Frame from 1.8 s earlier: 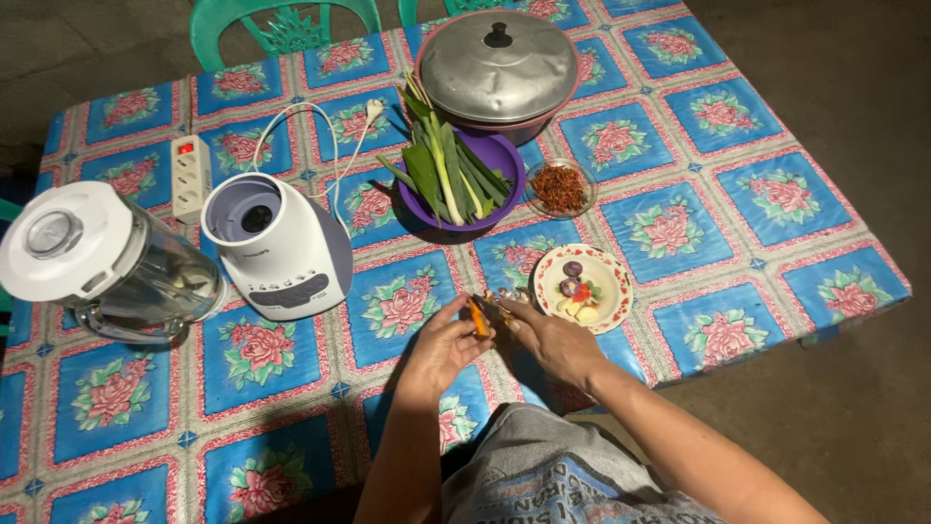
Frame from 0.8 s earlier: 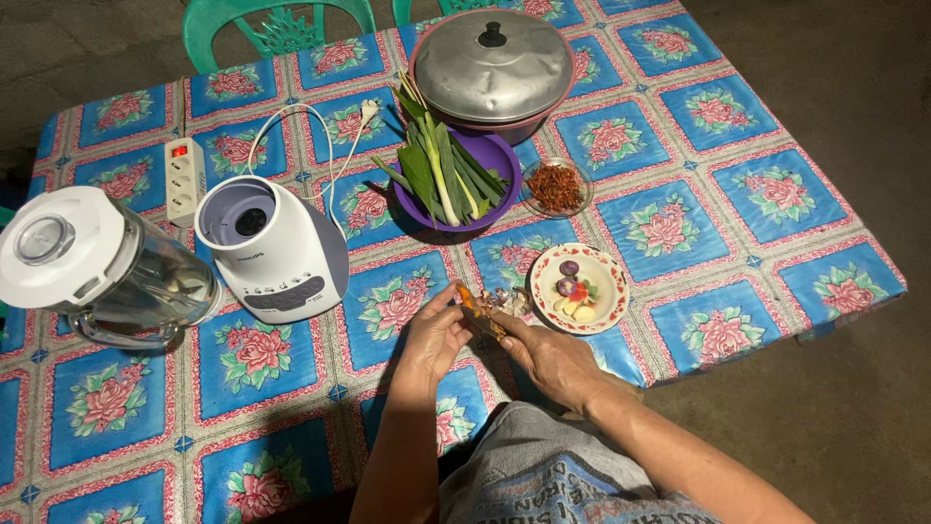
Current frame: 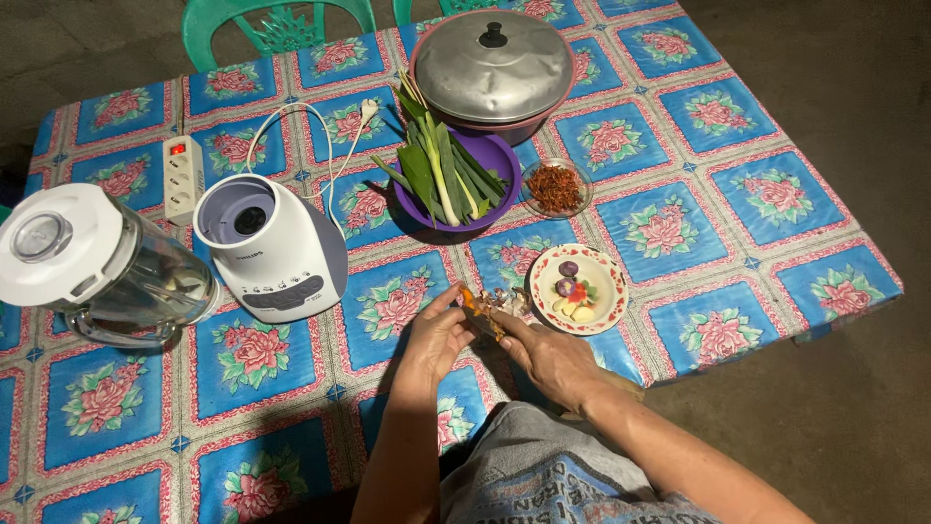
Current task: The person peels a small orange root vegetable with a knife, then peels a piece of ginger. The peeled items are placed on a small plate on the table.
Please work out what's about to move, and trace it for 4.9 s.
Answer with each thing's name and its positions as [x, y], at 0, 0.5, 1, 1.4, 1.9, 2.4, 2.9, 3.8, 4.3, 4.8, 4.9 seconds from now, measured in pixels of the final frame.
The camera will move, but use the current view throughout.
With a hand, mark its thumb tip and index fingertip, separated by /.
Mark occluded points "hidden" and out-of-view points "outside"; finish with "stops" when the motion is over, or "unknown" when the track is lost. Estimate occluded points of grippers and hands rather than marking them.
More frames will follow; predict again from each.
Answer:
small orange turmeric root: [470, 301] [478, 300] [487, 316] [471, 296] [481, 300] [482, 301] [485, 306] [479, 308] [490, 329] stops
left hand: [464, 309]/[463, 283] [474, 307]/[476, 284] [479, 312]/[485, 290] [464, 304]/[461, 281] [473, 310]/[477, 283] [475, 311]/[480, 285] [482, 311]/[486, 291] [474, 312]/[475, 290] [483, 320]/[487, 305] [487, 321]/[486, 295] [485, 318]/[483, 292]
right hand: [501, 342]/[492, 309] [503, 336]/[494, 304] [509, 318]/[503, 292] [513, 345]/[504, 314] [509, 337]/[498, 306] [506, 333]/[497, 299] [504, 332]/[495, 296] [507, 338]/[496, 306] [499, 328]/[489, 295] [506, 329]/[499, 299] [508, 334]/[499, 301]

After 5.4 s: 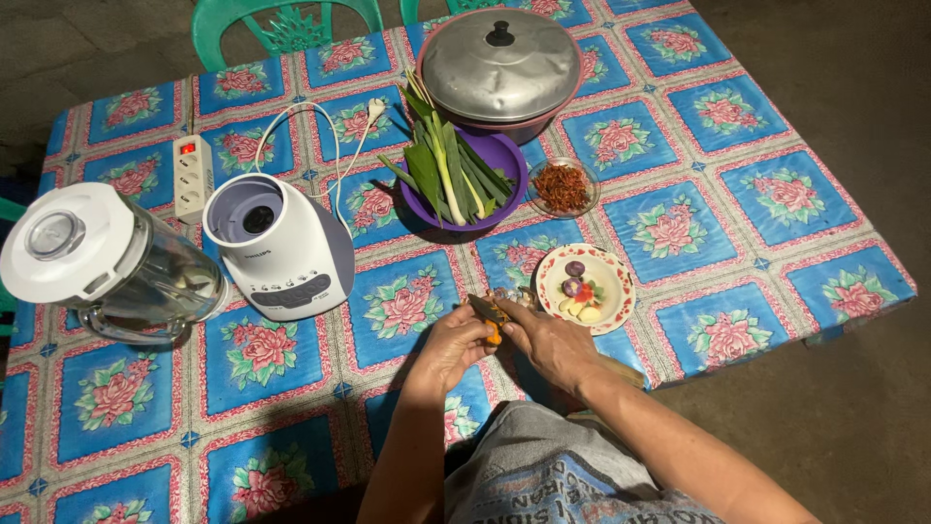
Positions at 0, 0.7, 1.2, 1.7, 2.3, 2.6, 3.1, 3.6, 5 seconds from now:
small orange turmeric root: [493, 333] [478, 315] [492, 331] [488, 330] [486, 334] [483, 330] [485, 335] [469, 310] [471, 320]
left hand: [489, 326]/[494, 311] [470, 317]/[476, 296] [483, 326]/[488, 310] [476, 329]/[479, 310] [482, 329]/[491, 314] [473, 332]/[481, 310] [474, 334]/[485, 312] [459, 321]/[467, 296] [461, 320]/[470, 301]

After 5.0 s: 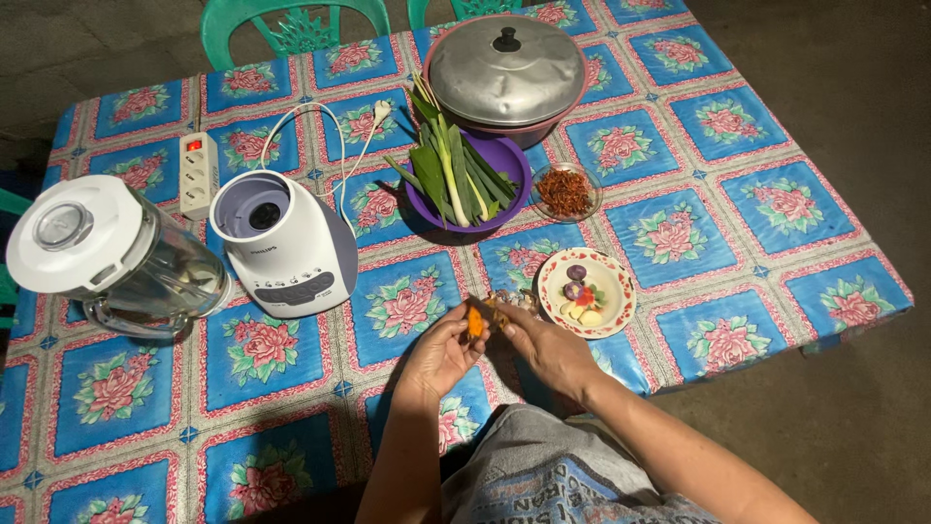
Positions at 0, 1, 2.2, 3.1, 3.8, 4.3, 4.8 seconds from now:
left hand: [465, 322]/[474, 303] [467, 328]/[479, 305] [460, 322]/[469, 310] [472, 328]/[483, 314] [457, 311]/[451, 294] [473, 320]/[475, 321] [480, 323]/[487, 317]
right hand: [504, 328]/[497, 300] [501, 322]/[495, 294] [501, 345]/[492, 315] [503, 321]/[497, 307] [507, 311]/[491, 327] [515, 305]/[498, 312] [507, 313]/[493, 302]

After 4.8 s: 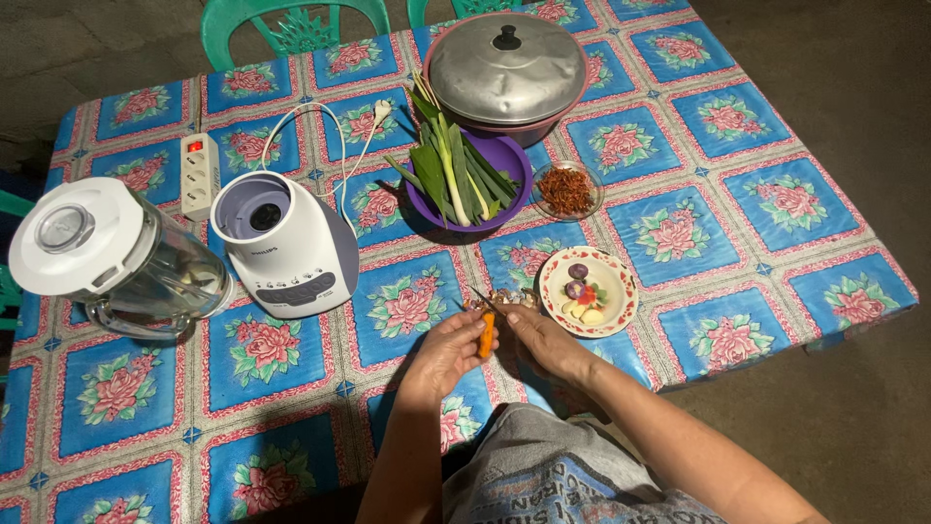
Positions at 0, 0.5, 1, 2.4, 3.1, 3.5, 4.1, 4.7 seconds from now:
small orange turmeric root: [486, 333] [475, 330] [480, 338] [491, 337] [485, 334] [477, 319] [478, 315] [492, 333]
kitchen knife with dark blade: [495, 307] [489, 323] [492, 322] [494, 310] [494, 321] [488, 326] [490, 324] [497, 305]
left hand: [480, 323]/[486, 317] [479, 317]/[480, 310] [486, 324]/[484, 317] [489, 318]/[496, 315] [482, 315]/[488, 312] [465, 310]/[476, 300] [472, 312]/[475, 295] [485, 317]/[492, 306]
right hand: [506, 313]/[492, 301] [505, 340]/[501, 311] [502, 336]/[501, 310] [505, 327]/[505, 304] [508, 339]/[502, 311] [504, 346]/[493, 306] [505, 345]/[501, 309] [507, 324]/[502, 293]

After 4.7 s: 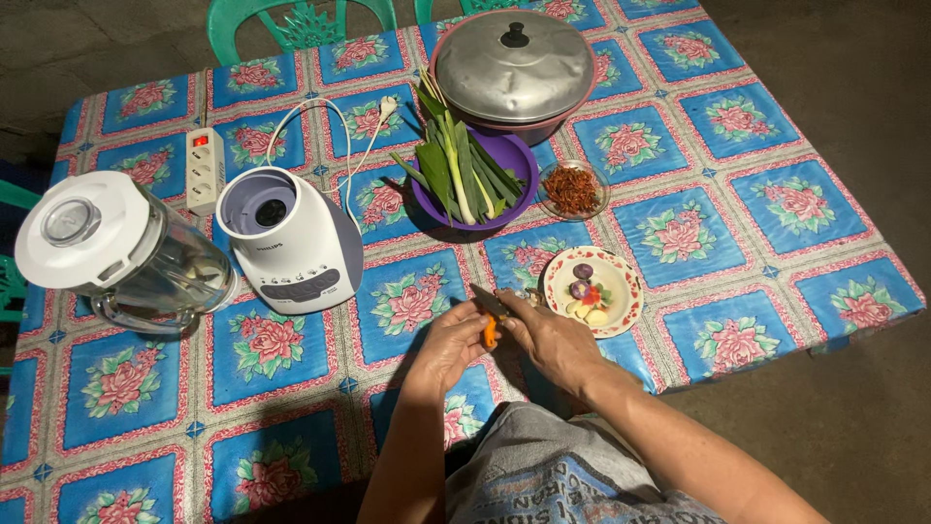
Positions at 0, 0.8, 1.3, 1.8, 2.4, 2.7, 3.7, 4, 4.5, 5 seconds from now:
small orange turmeric root: [490, 332] [495, 332] [479, 321] [490, 323] [474, 305] [475, 302] [472, 298] [473, 297] [474, 309] [474, 322]
kitchen knife with dark blade: [496, 304] [498, 300] [490, 318] [499, 299] [484, 329] [479, 323] [481, 320] [479, 314] [487, 311] [494, 302]
left hand: [484, 317]/[491, 305] [490, 322]/[499, 311] [471, 315]/[481, 295] [479, 318]/[488, 302] [461, 307]/[468, 285] [463, 305]/[470, 287] [461, 303]/[468, 282] [463, 301]/[469, 283] [456, 301]/[458, 298] [475, 313]/[481, 310]
right hand: [506, 323]/[501, 292] [508, 315]/[505, 291] [505, 338]/[497, 306] [511, 317]/[507, 291] [501, 348]/[489, 314] [496, 341]/[486, 304] [495, 338]/[485, 305] [495, 333]/[489, 302] [503, 331]/[499, 301] [508, 317]/[497, 294]

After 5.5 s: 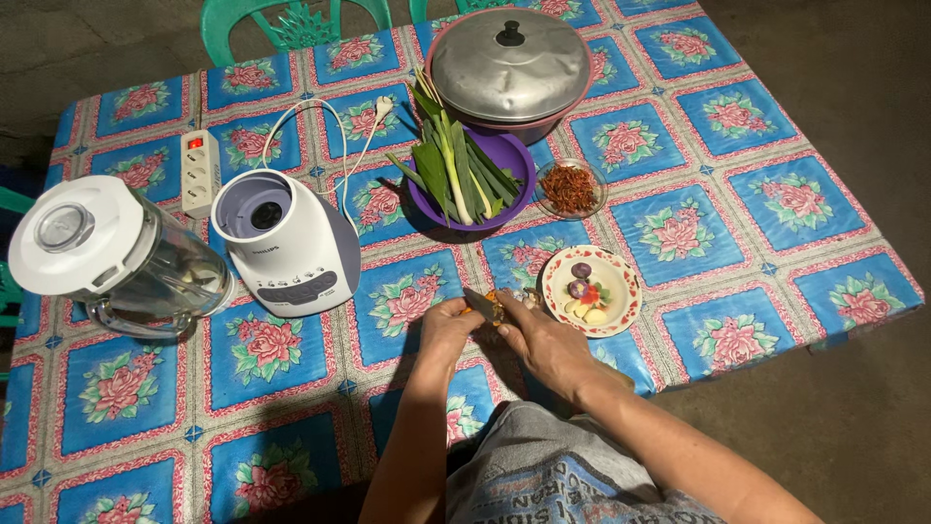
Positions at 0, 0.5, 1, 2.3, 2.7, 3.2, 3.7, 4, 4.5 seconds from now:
small orange turmeric root: [490, 307] [485, 307] [463, 309] [467, 311] [473, 316] [484, 315] [458, 304] [454, 306] [457, 295]
kitchen knife with dark blade: [486, 307] [501, 291] [491, 310] [494, 309] [491, 307] [506, 296] [499, 300] [497, 310] [486, 318]
left hand: [483, 313]/[486, 304] [491, 317]/[488, 303] [477, 313]/[474, 297] [479, 313]/[479, 297] [484, 318]/[489, 302] [491, 321]/[487, 304] [454, 304]/[455, 296] [449, 304]/[454, 300] [452, 301]/[454, 291]
right hand: [504, 330]/[501, 293] [514, 307]/[510, 283] [509, 331]/[502, 296] [508, 327]/[502, 300] [505, 325]/[501, 299] [519, 305]/[509, 282] [519, 315]/[507, 295] [516, 324]/[511, 323] [499, 337]/[494, 309]

